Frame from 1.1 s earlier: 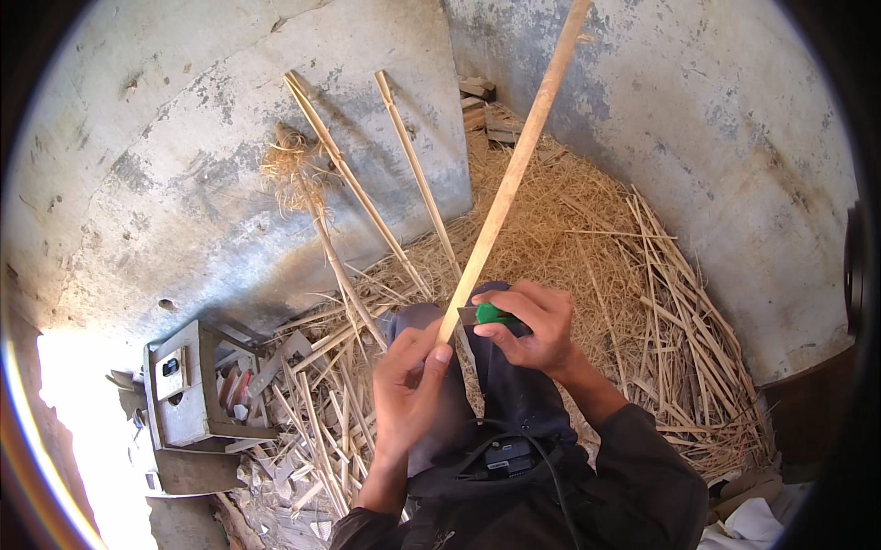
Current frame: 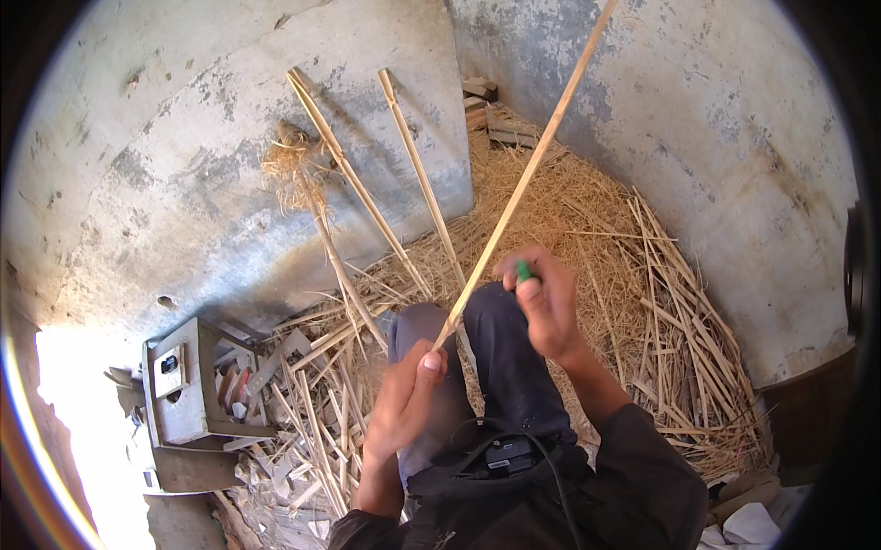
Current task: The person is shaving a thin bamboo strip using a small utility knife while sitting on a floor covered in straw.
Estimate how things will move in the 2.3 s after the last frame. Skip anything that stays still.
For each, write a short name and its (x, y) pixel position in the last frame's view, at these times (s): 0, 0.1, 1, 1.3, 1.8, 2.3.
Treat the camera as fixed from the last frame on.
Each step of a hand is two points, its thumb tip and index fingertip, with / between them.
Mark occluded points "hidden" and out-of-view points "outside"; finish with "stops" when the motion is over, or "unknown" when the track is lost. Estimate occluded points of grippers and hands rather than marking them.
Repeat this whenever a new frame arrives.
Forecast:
long thin bamboo strip: (530, 170) (532, 173) (521, 169) (519, 182) (519, 176) (509, 145)
green-handled utility knife: (523, 272) (499, 306) (485, 318) (523, 266) (508, 287) (498, 300)
left hand: (431, 352)/(445, 370) (431, 351)/(441, 375) (438, 357)/(438, 372) (434, 373)/(435, 391) (433, 378)/(438, 375) (457, 332)/(460, 306)
right hand: (513, 280)/(505, 263) (485, 315)/(489, 291) (469, 331)/(479, 298) (502, 273)/(512, 249) (489, 301)/(498, 272) (477, 316)/(490, 284)

